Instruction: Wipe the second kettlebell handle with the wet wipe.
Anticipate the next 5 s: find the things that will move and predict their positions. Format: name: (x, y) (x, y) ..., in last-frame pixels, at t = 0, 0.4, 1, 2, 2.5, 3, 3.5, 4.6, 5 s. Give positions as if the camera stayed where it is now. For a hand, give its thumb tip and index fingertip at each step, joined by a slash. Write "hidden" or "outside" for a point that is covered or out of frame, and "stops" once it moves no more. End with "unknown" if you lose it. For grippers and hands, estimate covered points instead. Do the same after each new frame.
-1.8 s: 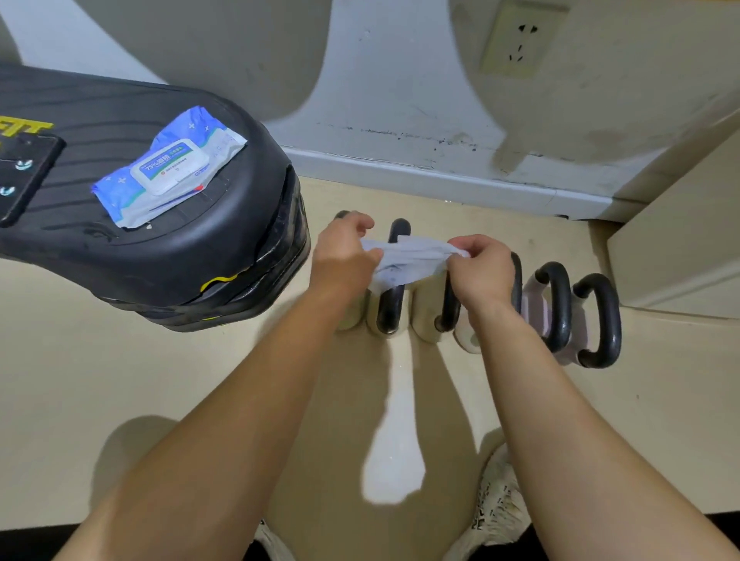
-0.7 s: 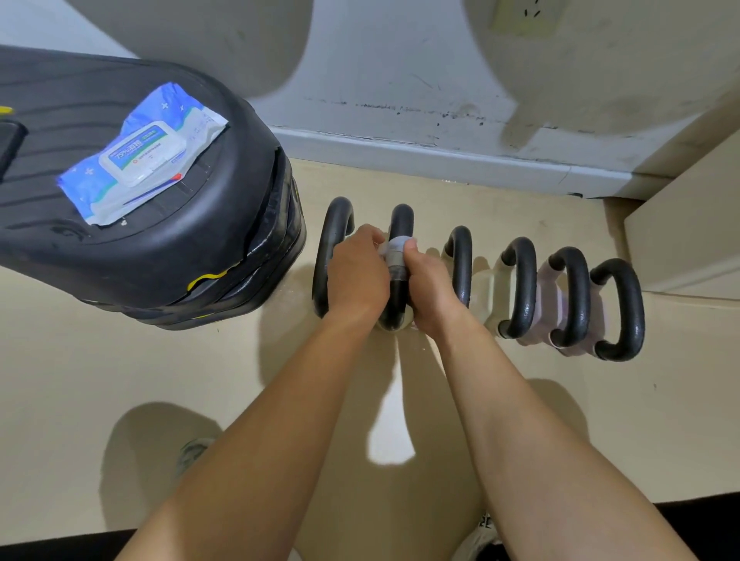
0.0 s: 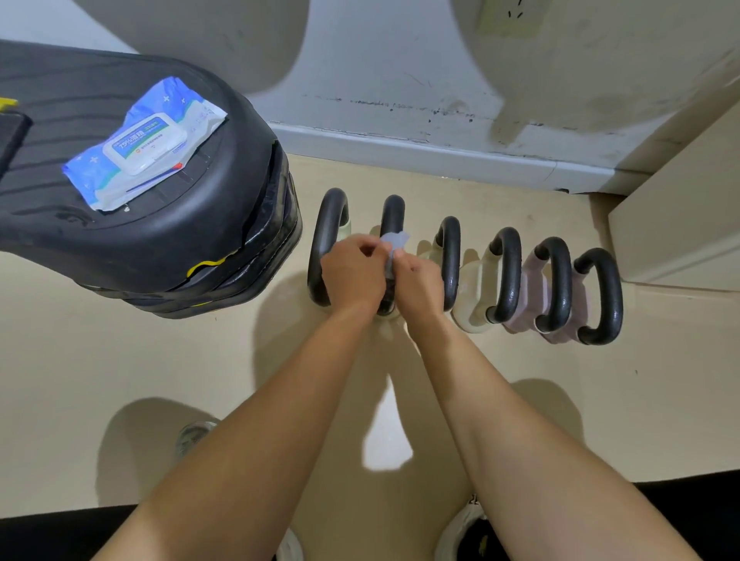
white wet wipe: (394, 244) (392, 258) (383, 308) (388, 291) (388, 251) (390, 256) (394, 209) (391, 231) (393, 217)
left hand: (382, 243)/(387, 246) (380, 260)/(378, 267) (369, 307)/(372, 307) (374, 300)/(367, 279) (375, 255)/(381, 241) (377, 271)/(385, 258) (373, 207)/(386, 207) (378, 252)/(383, 273) (380, 213)/(396, 232)
right hand: (398, 253)/(386, 281) (397, 269)/(375, 280) (394, 313)/(393, 297) (392, 291)/(398, 281) (393, 228)/(396, 226) (392, 268)/(382, 276) (399, 199)/(394, 219) (396, 252)/(384, 278) (398, 211)/(393, 234)

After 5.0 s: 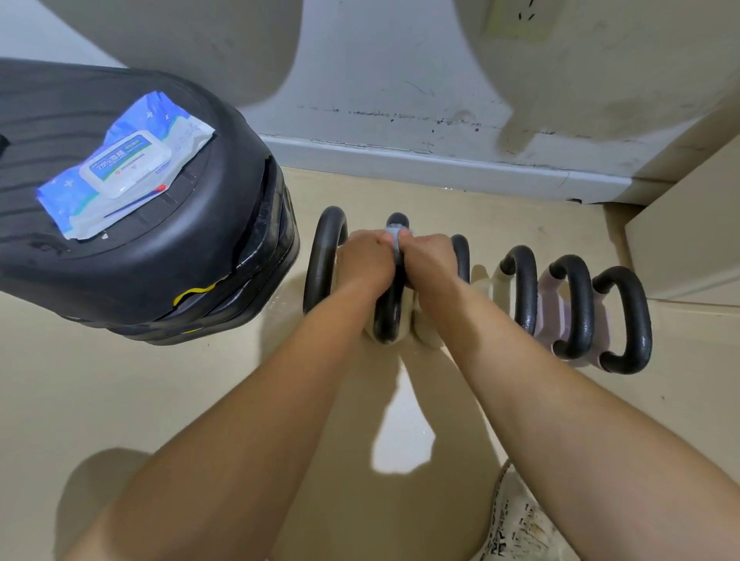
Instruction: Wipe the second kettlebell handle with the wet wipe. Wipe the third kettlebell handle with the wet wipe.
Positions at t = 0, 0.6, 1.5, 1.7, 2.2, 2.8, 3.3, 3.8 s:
white wet wipe: (395, 238) (402, 216) (397, 218) (401, 224) (397, 218) (398, 221) (397, 234) (402, 314)
left hand: (381, 236)/(399, 255) (389, 210)/(396, 215) (375, 202)/(388, 221) (375, 187)/(392, 217) (373, 198)/(400, 232) (369, 207)/(395, 240) (385, 242)/(398, 262) (382, 323)/(386, 319)
right hand: (400, 232)/(396, 257) (414, 223)/(413, 220) (413, 224)/(393, 225) (422, 229)/(401, 230) (404, 232)/(389, 228) (399, 224)/(395, 226) (408, 247)/(387, 244) (436, 335)/(421, 325)

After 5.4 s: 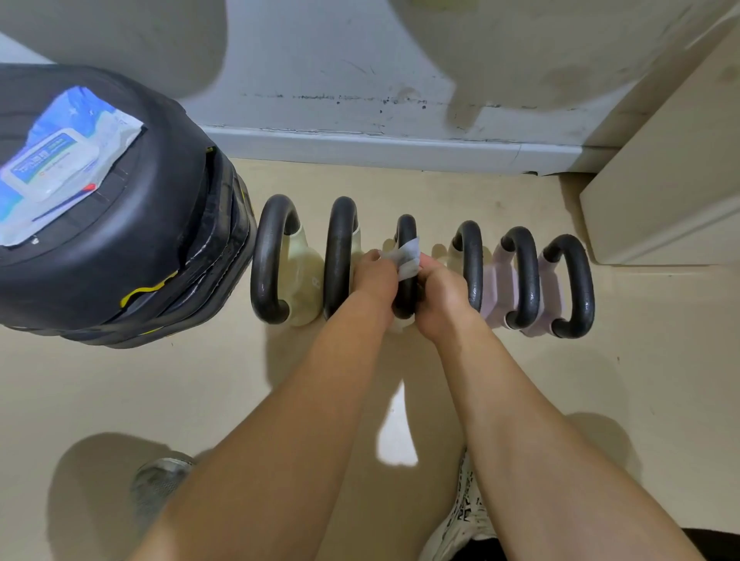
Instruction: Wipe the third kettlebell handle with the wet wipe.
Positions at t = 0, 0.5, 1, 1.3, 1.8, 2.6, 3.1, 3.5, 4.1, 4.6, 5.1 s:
white wet wipe: (406, 259) (406, 258) (411, 251) (412, 246) (417, 256) (406, 269) (399, 281) (410, 317) (403, 317) (409, 304) (406, 303)
left hand: (393, 267)/(394, 258) (387, 248)/(392, 250) (406, 262)/(412, 270) (397, 257)/(394, 244) (400, 263)/(401, 259) (405, 260)/(427, 269) (376, 280)/(413, 284) (404, 320)/(395, 301) (397, 316)/(396, 312) (387, 301)/(393, 285) (408, 302)/(398, 276)
right hand: (411, 265)/(390, 268) (413, 283)/(402, 278) (410, 273)/(402, 279) (414, 266)/(402, 259) (416, 265)/(406, 267) (409, 264)/(386, 276) (415, 292)/(400, 273) (396, 344)/(390, 339) (414, 323)/(404, 307) (430, 307)/(419, 290) (424, 301)/(417, 279)

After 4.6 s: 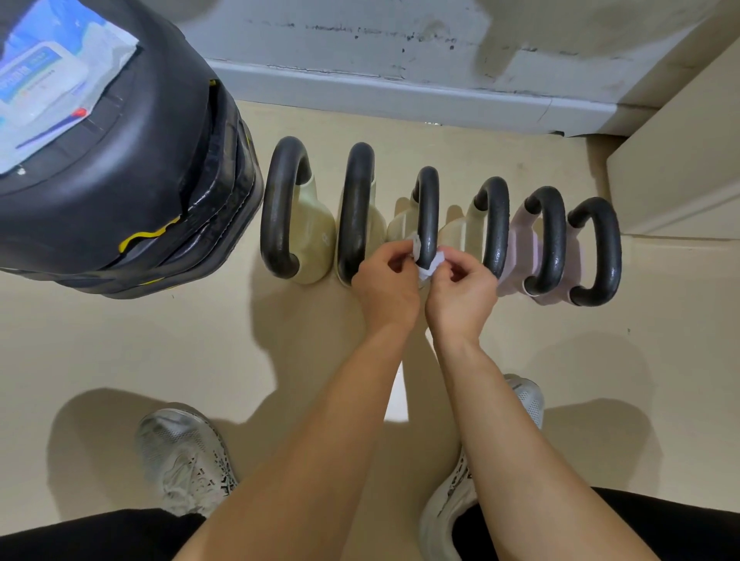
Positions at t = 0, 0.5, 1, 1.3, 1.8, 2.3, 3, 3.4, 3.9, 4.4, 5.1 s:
white wet wipe: (428, 264) (425, 262) (421, 269) (422, 270) (420, 277) (426, 239) (444, 222) (430, 212) (434, 205) (427, 189) (437, 155)
left hand: (405, 259)/(412, 242) (427, 261)/(418, 233) (419, 272)/(423, 255) (431, 279)/(435, 266) (410, 277)/(415, 279) (414, 238)/(419, 230) (430, 232)/(442, 222) (423, 218)/(421, 195) (426, 208)/(429, 209) (422, 197)/(438, 210) (423, 156)/(428, 168)
right hand: (449, 267)/(438, 250) (444, 261)/(437, 237) (435, 277)/(414, 265) (436, 280)/(418, 272) (434, 278)/(424, 267) (446, 260)/(428, 265) (440, 227)/(429, 239) (447, 227)/(440, 222) (440, 234)/(429, 226) (447, 205)/(430, 202) (454, 185)/(417, 166)

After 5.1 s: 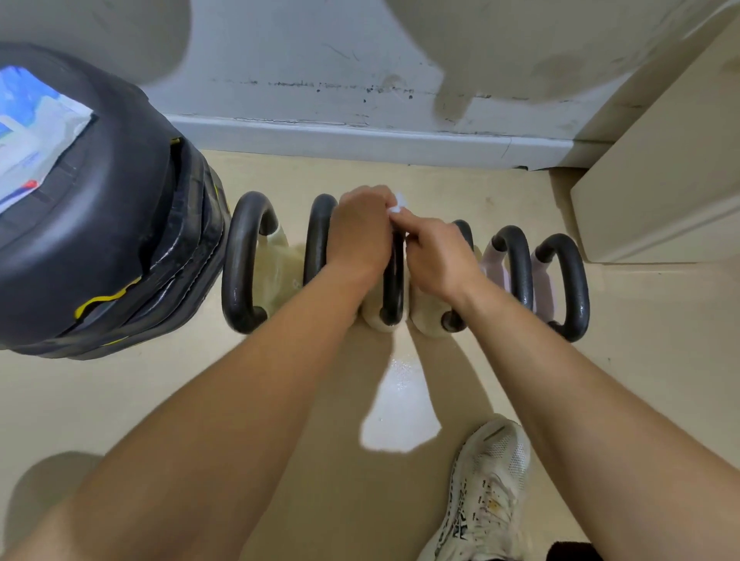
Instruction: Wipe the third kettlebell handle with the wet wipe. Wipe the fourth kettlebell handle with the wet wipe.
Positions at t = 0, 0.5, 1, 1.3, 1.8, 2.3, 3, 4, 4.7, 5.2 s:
white wet wipe: (398, 204) (397, 212) (396, 219) (393, 218) (393, 226) (423, 304) (577, 224) (467, 276) (469, 231) (464, 298)
left hand: (384, 205)/(391, 216) (379, 217)/(382, 217) (382, 214)/(390, 211) (377, 204)/(390, 208) (378, 213)/(395, 215) (417, 291)/(423, 281) (442, 206)/(486, 217) (453, 276)/(444, 277) (464, 227)/(464, 235) (450, 305)/(463, 300)
right hand: (415, 233)/(379, 215) (408, 227)/(393, 228) (409, 225)/(399, 217) (404, 215)/(397, 214) (408, 224)/(403, 223) (472, 321)/(452, 292) (572, 218)/(567, 219) (488, 281)/(472, 273) (469, 237)/(450, 255) (461, 310)/(456, 296)

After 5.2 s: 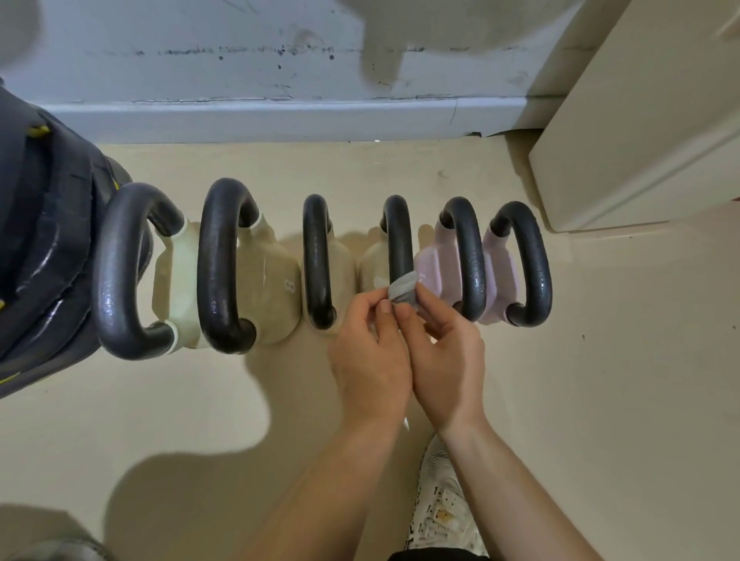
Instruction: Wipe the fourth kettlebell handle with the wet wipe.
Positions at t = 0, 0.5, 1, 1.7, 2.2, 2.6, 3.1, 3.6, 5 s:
white wet wipe: (402, 288) (402, 300) (401, 327) (405, 296) (404, 267) (403, 244) (402, 197) hidden (417, 220)
left hand: (386, 298)/(399, 291) (384, 303)/(403, 304) (398, 320)/(389, 299) (379, 274)/(399, 271) (384, 211)/(390, 226) (392, 227)/(418, 256) (391, 187)/(388, 204) (387, 218)/(404, 215) (410, 213)/(408, 214)
right hand: (401, 303)/(394, 287) (409, 333)/(403, 315) (412, 323)/(406, 287) (413, 316)/(425, 266) (406, 211)/(405, 215) (411, 246)/(409, 239) (398, 205)/(377, 217) (407, 188)/(386, 208) (422, 232)/(436, 219)

